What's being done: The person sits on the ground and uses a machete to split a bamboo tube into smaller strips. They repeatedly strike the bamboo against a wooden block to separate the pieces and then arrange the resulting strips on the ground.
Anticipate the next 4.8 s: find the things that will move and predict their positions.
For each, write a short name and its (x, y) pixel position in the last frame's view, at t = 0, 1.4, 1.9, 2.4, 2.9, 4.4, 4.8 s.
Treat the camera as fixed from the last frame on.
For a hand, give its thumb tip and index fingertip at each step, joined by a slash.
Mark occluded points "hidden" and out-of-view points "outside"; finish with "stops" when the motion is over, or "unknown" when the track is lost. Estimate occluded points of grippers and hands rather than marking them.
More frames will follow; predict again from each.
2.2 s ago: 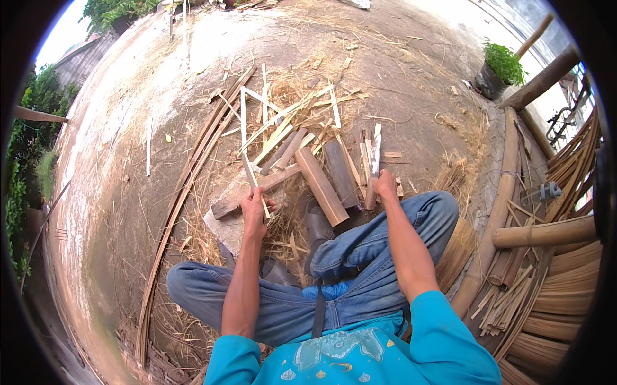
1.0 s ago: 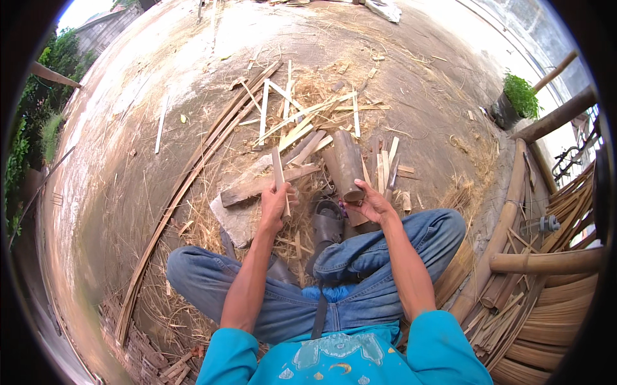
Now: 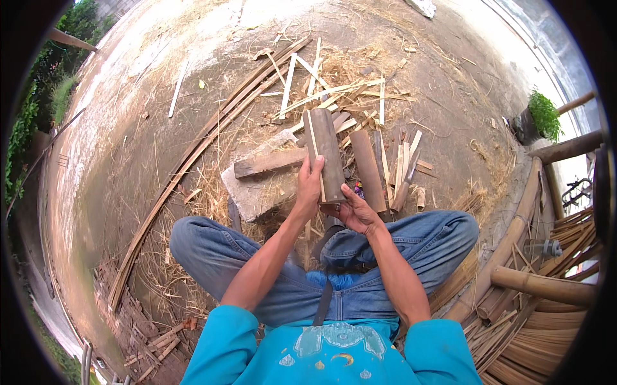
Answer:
thick bamboo tube: (327, 156) (331, 157) (332, 156) (346, 156) (360, 169) (336, 169) (335, 167)
wide flat bamboo strip: (310, 144) (313, 145) (314, 144) (329, 142) (343, 163) (323, 155) (322, 152)
left hand: (321, 156)/(324, 151) (325, 158)/(326, 151) (325, 159)/(325, 150) (336, 169)/(332, 150) (340, 197)/(336, 166) (325, 166)/(331, 168) (324, 165)/(330, 167)
right hand: (344, 184)/(326, 186) (348, 186)/(329, 188) (348, 187)/(328, 190) (356, 200)/(336, 188) (351, 218)/(341, 200) (345, 197)/(333, 201) (346, 193)/(332, 199)

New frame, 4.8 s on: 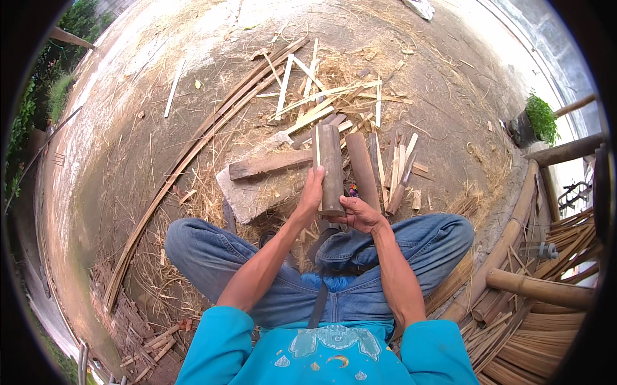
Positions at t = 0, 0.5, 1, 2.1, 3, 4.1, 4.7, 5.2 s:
thick bamboo tube: (331, 169) (330, 170) (334, 167) (362, 166) (383, 168) (366, 174) (358, 165) (359, 162)
wide flat bamboo strip: (317, 154) (316, 154) (316, 157) (343, 152) stops
thin bamboo strip: hidden hidden hidden hidden hidden (499, 348) (377, 170) (373, 165)
left hand: (319, 167)/(325, 169) (320, 168)/(325, 168) (320, 168)/(323, 168) (337, 171)/(329, 157) (385, 170)/(379, 182) (367, 177)/(368, 192) (356, 172)/(364, 182) (360, 170)/(371, 181)
right hand: (341, 196)/(327, 201) (341, 195)/(326, 201) (338, 191)/(323, 196) (356, 187)/(346, 185) (474, 276)/(476, 268) (487, 348)/(484, 350) (377, 201)/(381, 189) (371, 189)/(376, 181)

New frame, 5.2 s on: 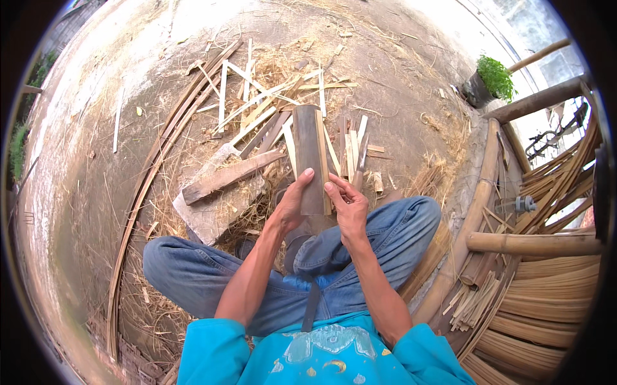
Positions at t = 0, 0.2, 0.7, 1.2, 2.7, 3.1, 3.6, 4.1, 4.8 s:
thick bamboo tube: (308, 160) (307, 160) (307, 162) (306, 161) (307, 177) (327, 193) (320, 179) (348, 142) (334, 142)
left hand: (310, 169)/(324, 175) (307, 169)/(323, 175) (306, 171)/(323, 176) (306, 173)/(322, 179) (304, 174)/(317, 186) (334, 198)/(328, 210) (317, 183)/(322, 195) (330, 229)/(320, 225) (325, 249)/(323, 235)
right hand: (325, 186)/(329, 175) (324, 185)/(328, 176) (323, 185)/(327, 176) (323, 188)/(327, 178) (477, 310)/(475, 313) (478, 265)/(481, 261) (330, 195)/(326, 192) (345, 166)/(361, 153) (326, 188)/(324, 178)

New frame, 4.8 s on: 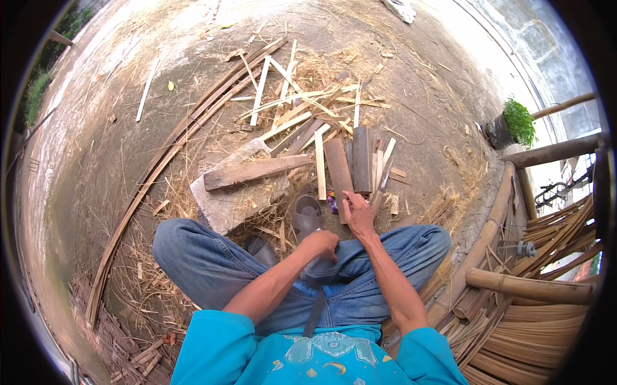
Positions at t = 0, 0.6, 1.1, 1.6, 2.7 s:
wide flat bamboo strip: (320, 166) (327, 163) (357, 158) (333, 159) (272, 108)
left hand: (332, 261)/(333, 246) (332, 262)/(329, 250) (329, 259)/(330, 246) (343, 203)/(343, 185) (279, 121)/(263, 102)
right hand: (346, 201)/(345, 192) (333, 194)/(337, 190) (356, 189)/(357, 186) (357, 195)/(354, 191) (353, 198)/(353, 198)

